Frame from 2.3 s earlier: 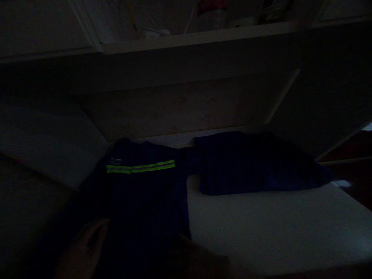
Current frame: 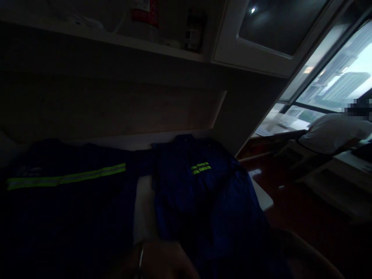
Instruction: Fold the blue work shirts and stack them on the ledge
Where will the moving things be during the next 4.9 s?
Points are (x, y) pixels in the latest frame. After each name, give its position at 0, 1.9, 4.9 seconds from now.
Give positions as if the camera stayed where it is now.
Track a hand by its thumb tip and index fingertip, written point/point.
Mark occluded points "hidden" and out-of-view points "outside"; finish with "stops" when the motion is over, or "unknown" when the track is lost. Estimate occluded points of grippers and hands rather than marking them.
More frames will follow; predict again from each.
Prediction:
navy work shirt with wide reflective stripe: (206, 205) (197, 221) (81, 200)
left hand: (195, 253)/(197, 252) (129, 209)/(134, 209) (112, 214)/(114, 213)

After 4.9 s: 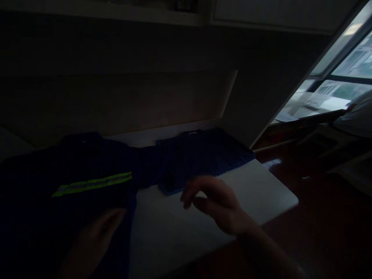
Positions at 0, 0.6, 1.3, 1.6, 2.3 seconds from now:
navy work shirt with thin reflective stripe: (201, 157) (209, 153) (198, 155) (215, 191) (215, 198)
left hand: (116, 216)/(120, 213) (176, 174)/(168, 168) (180, 172)/(172, 154) (197, 233)/(210, 237) (178, 179)/(181, 178)
right hand: (197, 200)/(186, 188) (182, 143)/(182, 137) (210, 169)/(211, 173) unknown

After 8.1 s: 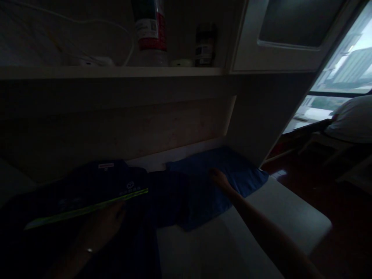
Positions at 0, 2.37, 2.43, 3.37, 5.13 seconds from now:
lighter blue work shirt with thin stripe: (218, 186) (261, 264) (254, 256) (252, 262) hidden
left hand: (139, 212)/(142, 210) outside (224, 259)/(220, 242) (172, 227)/(166, 218) unknown

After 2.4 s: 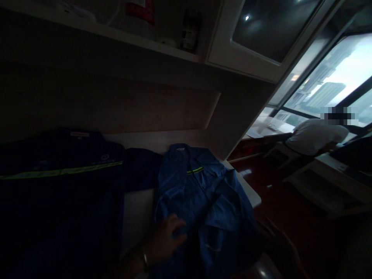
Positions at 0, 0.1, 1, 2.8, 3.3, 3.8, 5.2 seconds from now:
lighter blue work shirt with thin stripe: (201, 217) (198, 213) (196, 218) hidden (32, 207) (45, 223) (68, 206)
left hand: (183, 244)/(187, 233) (176, 216)/(177, 206) (138, 190)/(134, 184) unknown

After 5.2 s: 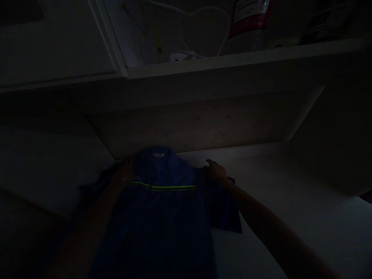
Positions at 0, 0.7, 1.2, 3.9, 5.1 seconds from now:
lighter blue work shirt with thin stripe: (157, 225) (151, 254) outside outside (227, 267)
left hand: (137, 167)/(134, 156) (124, 194)/(129, 181) outside/(158, 268) outside/(268, 261) (161, 192)/(152, 176)
right hand: (205, 165)/(206, 161) (221, 177)/(217, 171) outside/(220, 255) unknown

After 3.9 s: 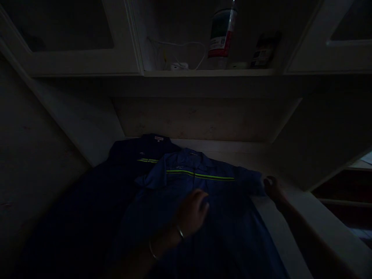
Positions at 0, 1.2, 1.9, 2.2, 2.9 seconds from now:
lighter blue work shirt with thin stripe: (198, 221) (191, 210) (193, 203) (194, 204) (196, 202)
left hand: (207, 204)/(210, 196) (156, 155)/(152, 146) (180, 178)/(181, 173) (181, 175)/(182, 171) (206, 162)/(208, 162)

